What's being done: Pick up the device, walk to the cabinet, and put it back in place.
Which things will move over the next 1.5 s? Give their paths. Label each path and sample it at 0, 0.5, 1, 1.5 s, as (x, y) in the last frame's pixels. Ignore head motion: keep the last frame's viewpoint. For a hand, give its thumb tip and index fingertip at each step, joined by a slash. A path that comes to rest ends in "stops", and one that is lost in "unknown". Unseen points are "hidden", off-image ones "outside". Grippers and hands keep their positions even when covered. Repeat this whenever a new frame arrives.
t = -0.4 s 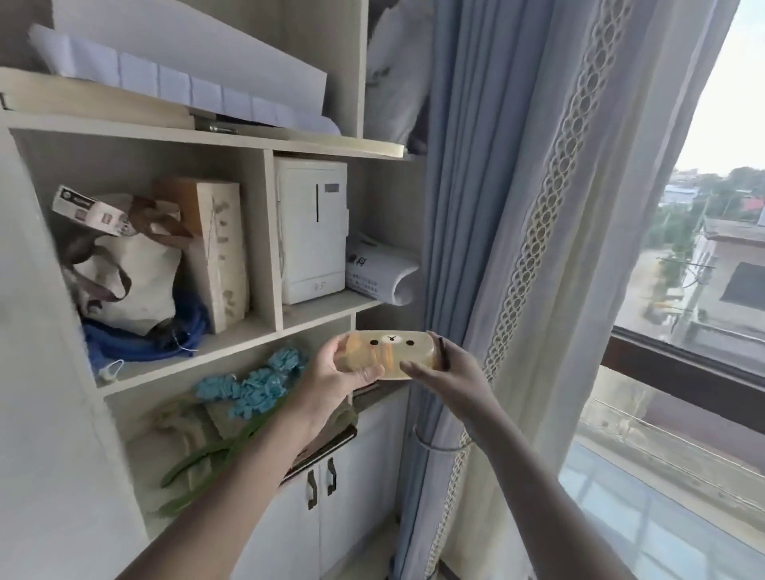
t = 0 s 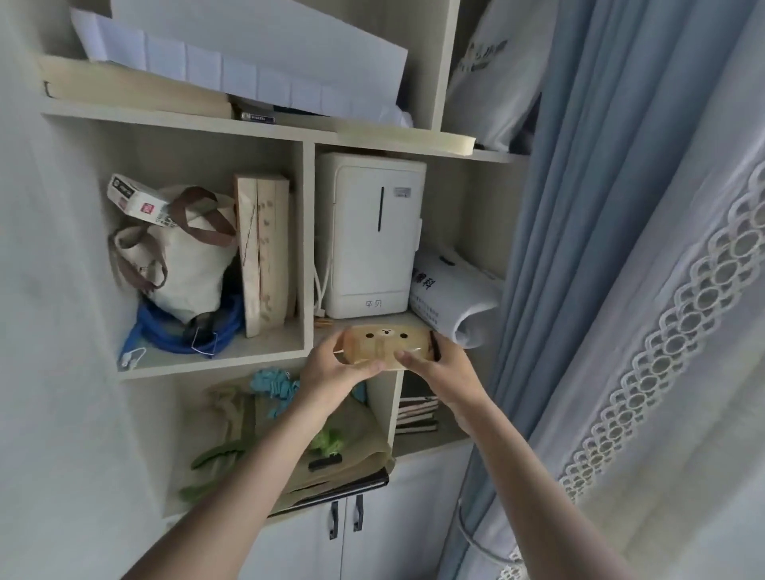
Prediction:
yellow bear-face device: (386, 346) (381, 325) (377, 321) (375, 321)
left hand: (388, 361)/(360, 328) (387, 336)/(365, 329) (382, 325)/(365, 318) (381, 328)/(358, 315)
right hand: (395, 351)/(408, 339) (385, 327)/(389, 319) (390, 341)/(388, 327) (396, 347)/(400, 309)

